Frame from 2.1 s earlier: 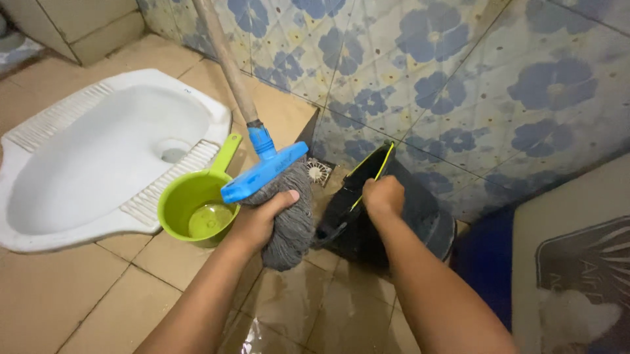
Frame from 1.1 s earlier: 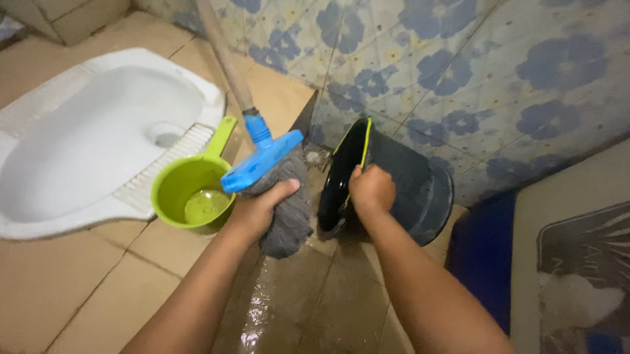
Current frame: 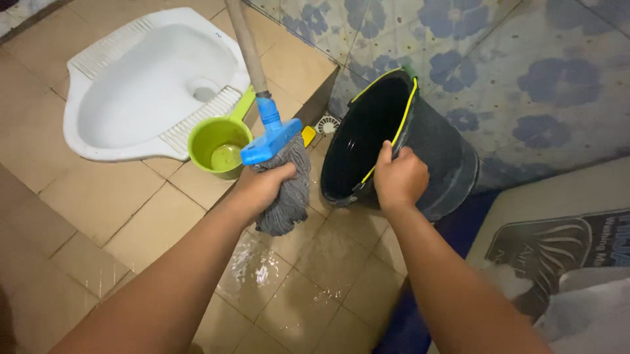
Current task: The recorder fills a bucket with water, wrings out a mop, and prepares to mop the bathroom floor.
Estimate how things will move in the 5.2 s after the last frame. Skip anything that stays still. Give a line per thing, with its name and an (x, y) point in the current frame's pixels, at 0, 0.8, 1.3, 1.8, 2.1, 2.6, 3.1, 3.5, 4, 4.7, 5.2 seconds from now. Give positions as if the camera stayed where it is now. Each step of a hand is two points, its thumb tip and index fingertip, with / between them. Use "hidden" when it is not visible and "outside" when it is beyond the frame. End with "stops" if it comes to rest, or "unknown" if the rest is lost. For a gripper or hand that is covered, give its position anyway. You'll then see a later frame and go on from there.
string mop with blue head: (273, 128) (244, 178) (263, 175) (265, 155) (265, 136) (268, 121) (279, 97) (284, 79) (291, 74) (333, 64) (331, 67)
black bucket with yellow handle: (396, 143) outside outside outside (395, 107) (372, 183) (406, 170) stops
left hand: (293, 169)/(293, 162) (253, 228)/(248, 197) (271, 225)/(262, 194) (274, 204)/(268, 177) (278, 188)/(279, 168) (282, 171)/(287, 166) (293, 145)/(297, 132) (295, 130)/(298, 122) (306, 123)/(314, 115) (351, 118)/(356, 108) (342, 111)/(352, 100)
right hand: (386, 143)/(396, 162) (288, 24)/(312, 51) outside/(291, 18) (386, 19)/(391, 59) (447, 144)/(446, 149) (399, 230)/(396, 230) (524, 38)/(543, 40) outside outside (345, 165)/(362, 140) (338, 175)/(376, 140)

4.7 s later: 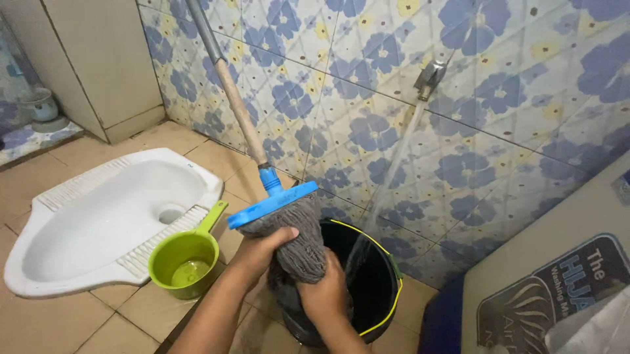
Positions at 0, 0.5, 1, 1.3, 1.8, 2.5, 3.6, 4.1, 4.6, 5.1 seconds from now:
string mop with blue head: (275, 193) (274, 195) (262, 199) (260, 195) (271, 188) (269, 187) (343, 197) (351, 231) (330, 247) (305, 284)
left hand: (290, 231)/(297, 222) (283, 227)/(293, 217) (251, 232)/(281, 220) (246, 231)/(274, 226) (255, 244)/(279, 227) (263, 238)/(283, 229) (353, 135)/(341, 145) (342, 167)/(338, 183) (303, 211)/(305, 217) (301, 264)/(296, 270)
right hand: (296, 272)/(309, 247) (292, 283)/(322, 246) (306, 265)/(304, 237) (335, 237)/(331, 222) (324, 261)/(315, 235) (313, 197)/(324, 178) (331, 186)/(328, 179) (408, 243)/(403, 238) (409, 273)/(404, 272) (399, 281)/(393, 282)

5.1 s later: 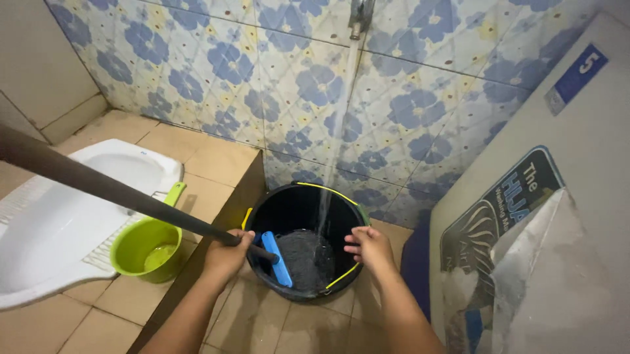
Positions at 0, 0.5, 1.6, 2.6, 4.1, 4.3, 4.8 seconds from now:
string mop with blue head: (261, 253) (256, 254) (259, 258) (262, 258) (270, 231) (270, 233) (263, 236)
left hand: (252, 234)/(250, 241) (241, 236)/(241, 242) (249, 245)/(249, 248) (253, 247)/(256, 249) (267, 194)/(275, 199) (265, 195)/(273, 199) (255, 207)/(264, 213)
right hand: (357, 230)/(354, 232) (358, 236)/(353, 237) (358, 241)/(354, 241) (357, 239)/(353, 240) (359, 211)/(364, 201) (355, 215)/(358, 206) (378, 96)/(382, 95)

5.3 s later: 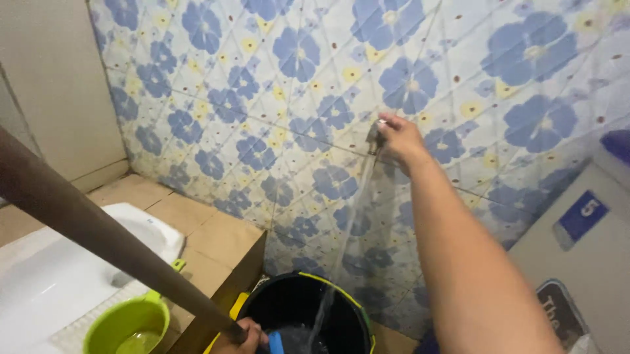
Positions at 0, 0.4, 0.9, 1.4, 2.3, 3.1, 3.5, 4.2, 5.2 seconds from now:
string mop with blue head: (222, 324) (218, 330) (234, 281) (306, 294) (323, 327) (316, 312) (311, 322) (317, 288) (310, 324)
chrome tap with lever: (377, 135) (371, 141) (351, 150) stops
left hand: (255, 326)/(257, 337) (249, 328)/(253, 341) (258, 306)/(253, 299) (233, 294)/(241, 286) outside outside outside outside outside
right hand: (379, 125)/(379, 116) (367, 125)/(382, 128) (214, 296)/(227, 252) (408, 45)/(406, 80) (365, 222)/(364, 235) (435, 115)/(429, 139) (354, 228)/(354, 244) (472, 73)/(461, 106) (383, 239)/(380, 253)

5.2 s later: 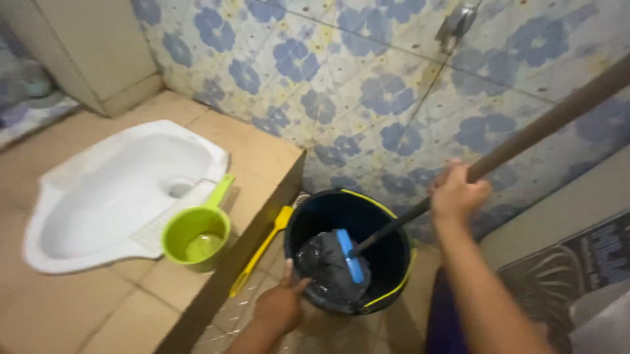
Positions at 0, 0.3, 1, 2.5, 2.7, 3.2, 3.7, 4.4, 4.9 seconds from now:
string mop with blue head: (367, 242) (381, 240) (378, 214) hidden (366, 229) (355, 233) (350, 228) (346, 210) (343, 193)
left hand: (294, 316)/(308, 287) (299, 312)/(314, 283) (300, 311)/(314, 282) (296, 307)/(310, 280) (298, 306)/(311, 279) (297, 306)/(311, 282) (303, 301)/(307, 267) (374, 257)/(323, 199) (357, 248)/(338, 204)
right hand: (454, 164)/(450, 178) (536, 87)/(532, 107) outside unknown

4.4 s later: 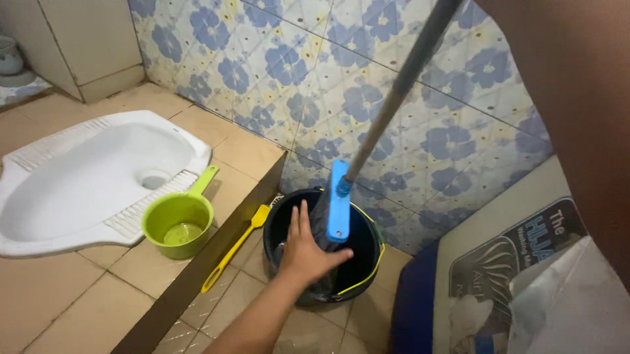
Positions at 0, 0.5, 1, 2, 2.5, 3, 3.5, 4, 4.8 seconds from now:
string mop with blue head: (325, 213) (324, 196) (298, 187) (311, 166) (283, 187) (271, 197) (281, 196) (278, 192) (270, 196)
left hand: (348, 258)/(302, 202) (332, 250)/(317, 207) (298, 226)/(309, 213) (314, 214)/(337, 196) (287, 236)/(303, 219) (283, 238)/(294, 234) (283, 240)/(294, 234) (290, 234)/(296, 229) (273, 241)/(286, 237)

